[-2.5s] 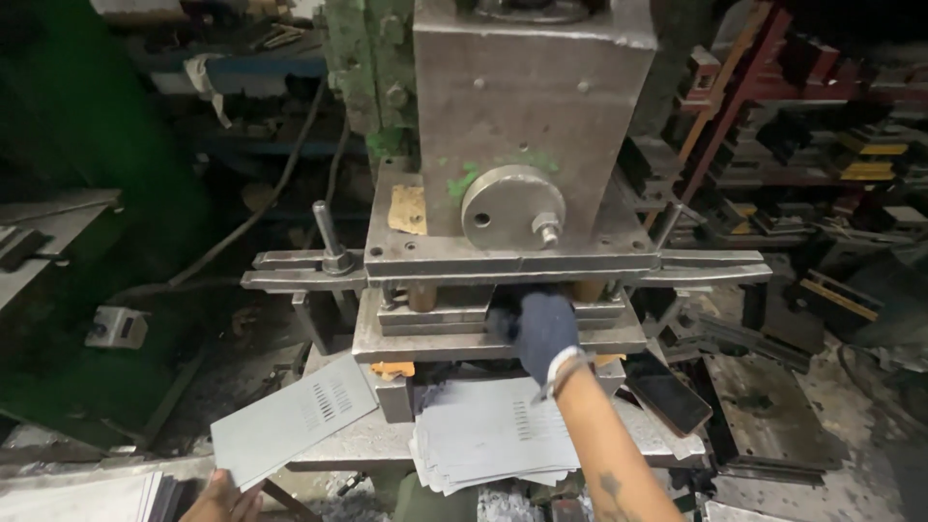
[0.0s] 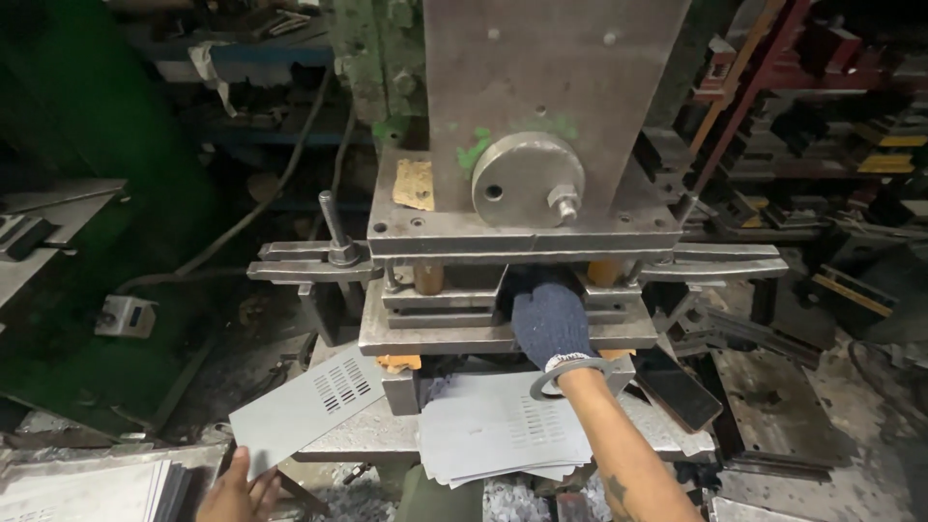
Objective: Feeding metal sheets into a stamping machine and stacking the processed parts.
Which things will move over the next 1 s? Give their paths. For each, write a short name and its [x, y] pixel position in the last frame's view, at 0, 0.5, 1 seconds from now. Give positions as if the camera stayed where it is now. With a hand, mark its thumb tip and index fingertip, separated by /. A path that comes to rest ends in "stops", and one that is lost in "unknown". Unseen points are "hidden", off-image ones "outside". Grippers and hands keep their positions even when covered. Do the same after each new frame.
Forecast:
slotted metal sheet: [534, 286] [531, 290] [510, 408]
slotted metal sheet: [307, 407] [306, 413] [280, 424]
left hand: [235, 452]/[250, 458] [252, 474]/[270, 474] [206, 502]/[225, 490]
right hand: [522, 296]/[531, 305] [530, 306]/[535, 309] [550, 433]/[534, 444]

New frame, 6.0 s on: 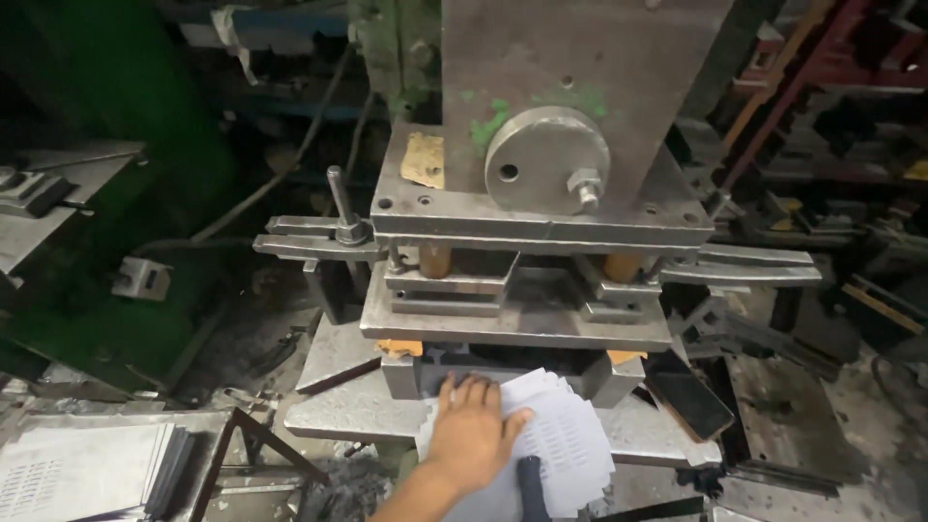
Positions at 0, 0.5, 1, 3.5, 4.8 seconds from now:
stack of slotted metal sheets: [525, 442] [525, 451] [554, 385] [526, 402] [522, 374]
left hand: [527, 415]/[496, 381] [558, 443]/[497, 403] [543, 424]/[488, 346] [517, 433]/[461, 350] [514, 398]/[491, 364]

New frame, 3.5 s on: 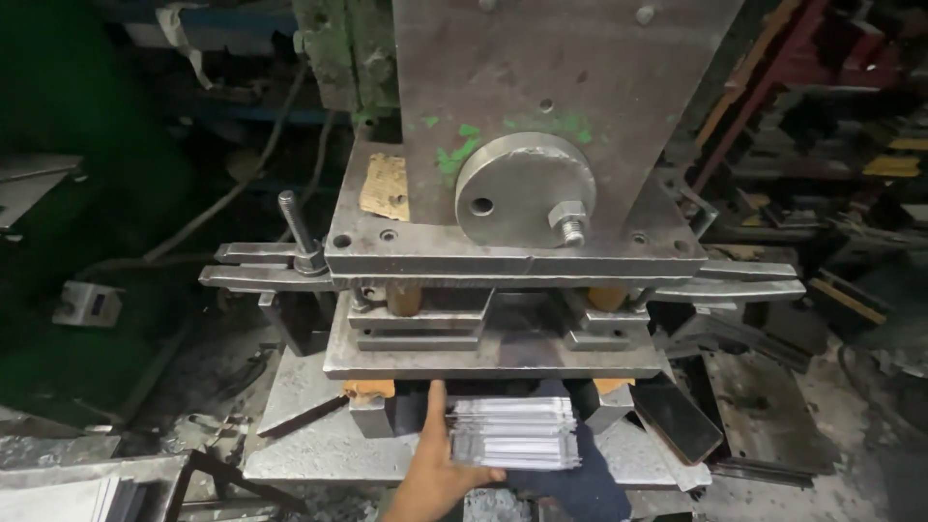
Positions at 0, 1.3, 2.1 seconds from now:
stack of slotted metal sheets: [512, 432] [506, 400] [514, 408]
left hand: [504, 474]/[441, 380] [500, 439]/[473, 396] [505, 466]/[446, 386]
right hand: [520, 501]/[536, 446] [492, 481]/[502, 445] [536, 492]/[541, 445]

